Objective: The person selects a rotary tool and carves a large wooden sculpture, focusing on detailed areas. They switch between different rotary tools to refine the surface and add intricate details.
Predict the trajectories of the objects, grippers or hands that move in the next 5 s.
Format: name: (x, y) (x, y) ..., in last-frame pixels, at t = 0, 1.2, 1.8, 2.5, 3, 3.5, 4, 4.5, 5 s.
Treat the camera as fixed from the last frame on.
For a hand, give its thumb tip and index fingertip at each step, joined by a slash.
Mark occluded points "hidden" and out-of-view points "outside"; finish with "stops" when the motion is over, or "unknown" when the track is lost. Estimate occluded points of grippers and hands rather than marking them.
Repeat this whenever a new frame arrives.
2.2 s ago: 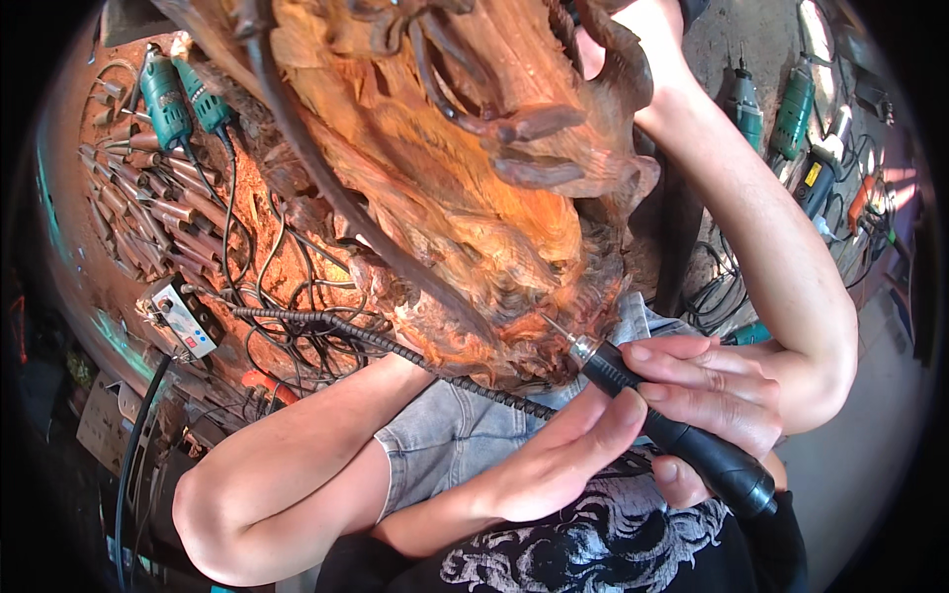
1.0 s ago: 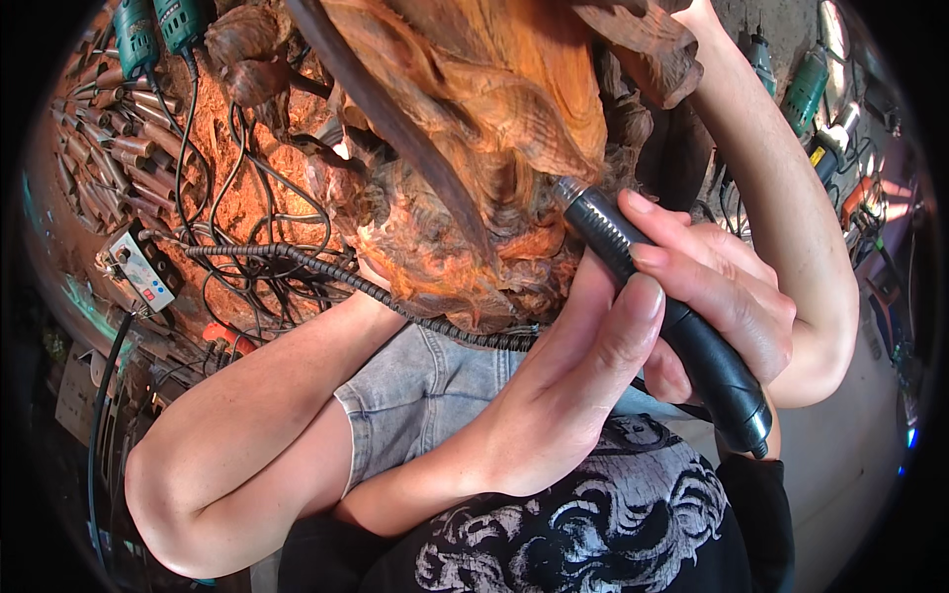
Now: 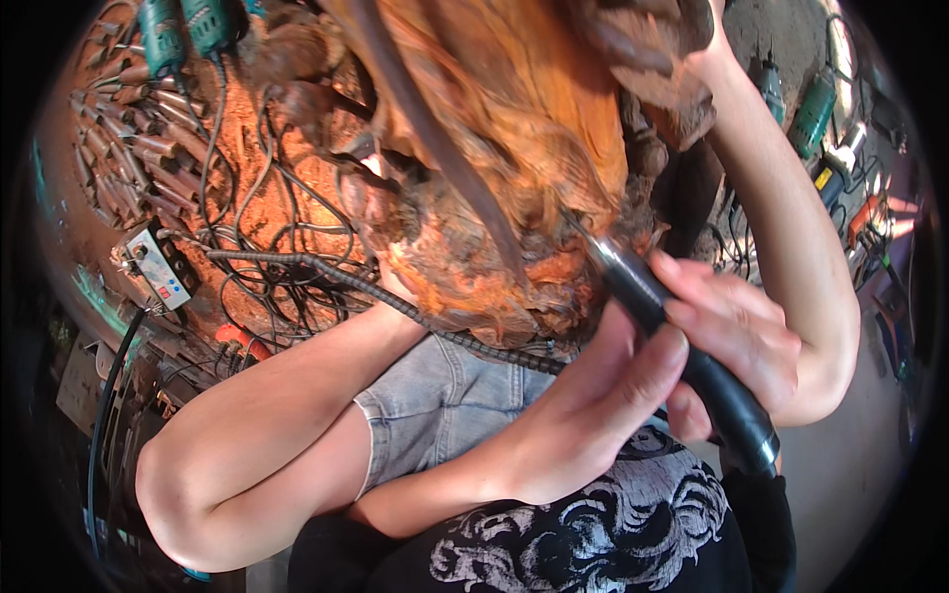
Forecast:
black rotary carving handpiece: (685, 353) (198, 266) (154, 311) (148, 305) stops
green rotary die grinder: (771, 92) (771, 92) (771, 92) (771, 92) (771, 92) (813, 184) hidden (774, 530) (686, 437)
left hand: (676, 311)/(681, 260) (220, 249)/(211, 256) (142, 283)/(151, 279) (138, 246)/(135, 256) unknown
right hand: (645, 403)/(660, 311) (723, 254)/(737, 191) (742, 254)/(755, 184) (859, 389)/(880, 373) (800, 220)/(809, 204) (715, 135)/(733, 140) (843, 480)/(883, 425) (688, 477)/(704, 462) (690, 471)/(708, 469)

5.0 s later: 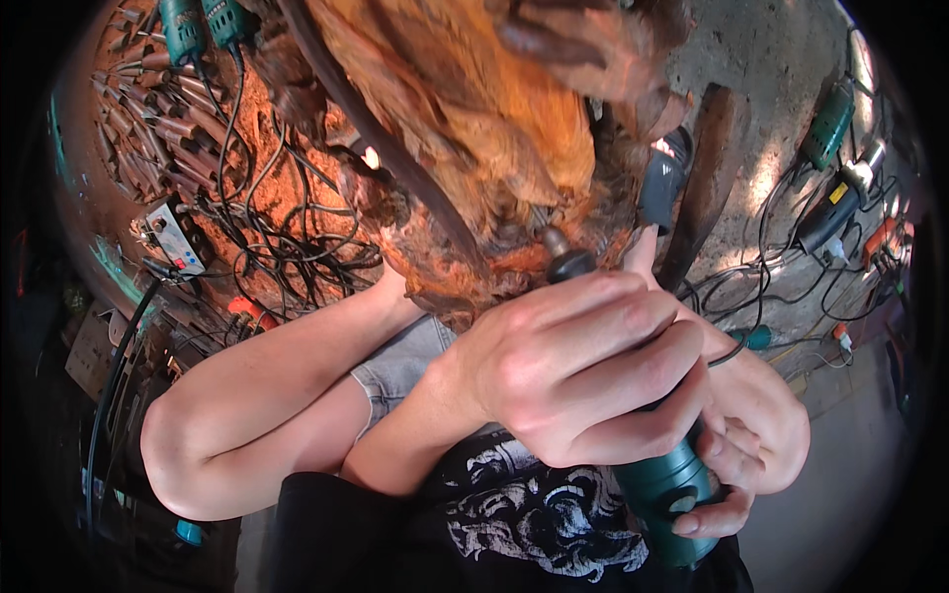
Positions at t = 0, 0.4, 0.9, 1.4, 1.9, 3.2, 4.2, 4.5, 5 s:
green rotary die grinder: (649, 445) (655, 444) (660, 436) (665, 440) (658, 466) (664, 472) (669, 482) (669, 482) (716, 474)
left hand: (664, 377)/(689, 369) (670, 375)/(676, 350) (666, 368)/(675, 346) (671, 374)/(676, 356) (673, 398)/(684, 386) (675, 374)/(686, 370) (675, 380)/(687, 370) (672, 387)/(682, 362) (702, 382)/(733, 349)
right hand: (659, 481)/(675, 482) (639, 481)/(680, 482) (634, 494)/(705, 515) (624, 487)/(718, 484) (632, 534)/(677, 553) (622, 514)/(691, 540) (618, 543)/(698, 557) (642, 510)/(698, 536) (707, 570)/(789, 540)

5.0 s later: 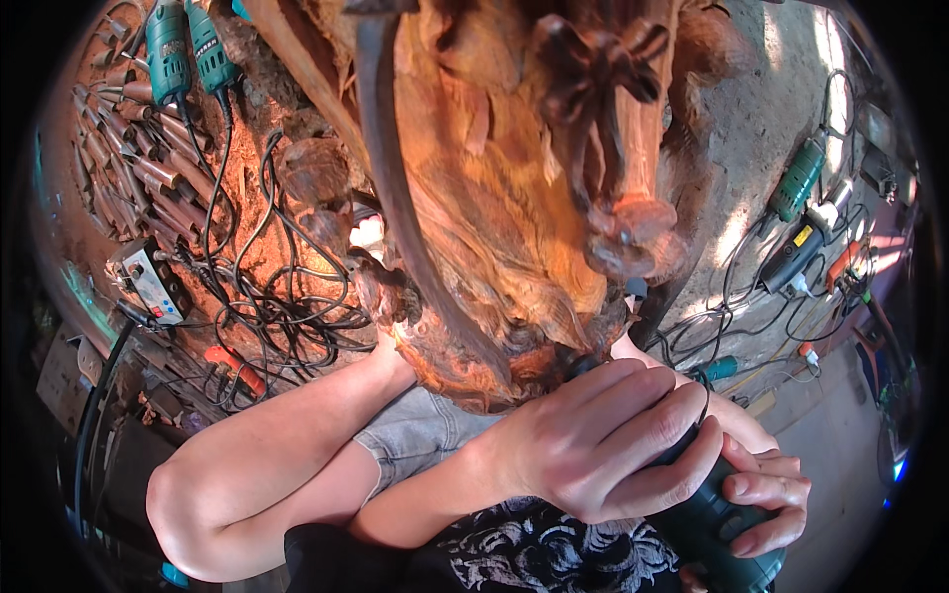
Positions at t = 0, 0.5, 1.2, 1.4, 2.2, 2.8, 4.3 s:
green rotary die grinder: (694, 504) (701, 490) (708, 490) (710, 481) (705, 474) (707, 471) (677, 493)
left hand: (680, 445)/(705, 424) (680, 435)/(701, 407) (673, 425)/(707, 400) (670, 417)/(704, 395) (671, 414)/(700, 393) (666, 412)/(695, 392) (657, 438)/(684, 419)
right hand: (697, 577)/(760, 548) (713, 567)/(774, 519) (701, 565)/(766, 502) (688, 554)/(755, 498) (680, 550)/(747, 487) (677, 541)/(741, 484) (647, 529)/(710, 507)

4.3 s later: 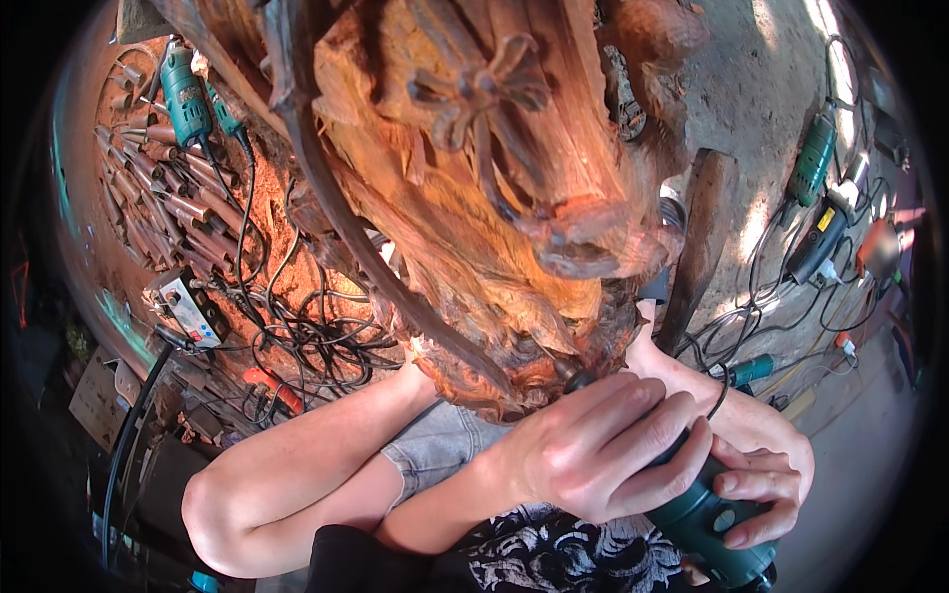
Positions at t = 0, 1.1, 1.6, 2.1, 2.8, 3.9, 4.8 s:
green rotary die grinder: (694, 501) (696, 491) (681, 499) (673, 490) (673, 491) (675, 496) (682, 505)
left hand: (672, 445)/(698, 424) (672, 436)/(699, 411) (662, 449)/(687, 431) (661, 426)/(689, 419) (655, 434)/(675, 410) (663, 431)/(694, 417) (665, 441)/(690, 424)
right hand: (667, 539)/(728, 516) (665, 531)/(727, 523) (660, 538)/(717, 545) (655, 530)/(705, 551) (669, 529)/(713, 541) (661, 563)/(717, 539) (660, 558)/(719, 534)

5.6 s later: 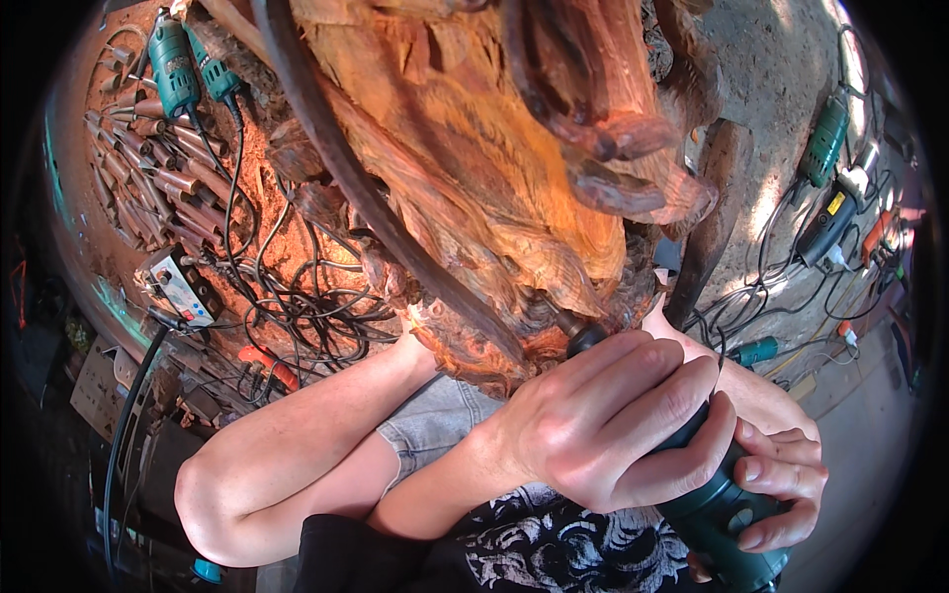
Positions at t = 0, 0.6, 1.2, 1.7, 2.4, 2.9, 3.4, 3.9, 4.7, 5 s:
green rotary die grinder: (703, 492) (699, 495) (688, 471) (685, 468) (688, 471) (690, 472) (690, 480) stops
left hand: (691, 415)/(722, 405) (688, 416)/(713, 413) (690, 428)/(703, 407) (690, 410)/(695, 402) (691, 416)/(700, 403) (690, 418)/(700, 404) (685, 428)/(698, 410) (688, 433)/(698, 412) (685, 435)/(703, 415) (681, 437)/(701, 411)
right hand: (672, 562)/(742, 538) (678, 547)/(738, 532) (701, 534)/(737, 515) (650, 440)/(716, 515) (677, 492)/(723, 508) (687, 480)/(740, 505) (660, 533)/(729, 540) (681, 495)/(737, 512) (686, 474)/(747, 510) (695, 471)/(752, 508)

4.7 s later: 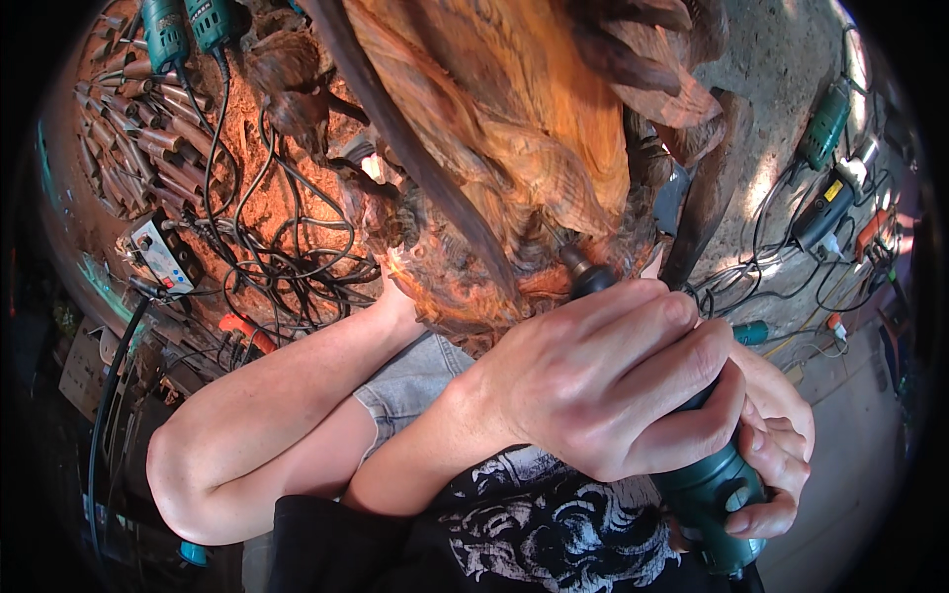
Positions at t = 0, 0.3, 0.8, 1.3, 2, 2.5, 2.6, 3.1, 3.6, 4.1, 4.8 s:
green rotary die grinder: (692, 457) (691, 454) (694, 458) (697, 453) (695, 453) (703, 455) (715, 451) (717, 429) (716, 432) (714, 438) (709, 438)
left hand: (690, 399)/(713, 373) (686, 401)/(711, 369) (690, 395)/(711, 370) (688, 393)/(712, 366) (688, 386)/(713, 371) (698, 392)/(719, 375) (703, 390)/(723, 368) (693, 359)/(722, 333) (694, 360)/(722, 336) (690, 364)/(719, 346) (697, 380)/(718, 357)
right hand: (686, 447)/(752, 487) (696, 444)/(756, 485) (679, 476)/(752, 499) (672, 524)/(746, 507) (706, 503)/(755, 495) (733, 492)/(762, 496) (741, 485)/(768, 489) (715, 484)/(758, 473) (692, 494)/(747, 469) (680, 516)/(745, 475) (696, 505)/(746, 486)

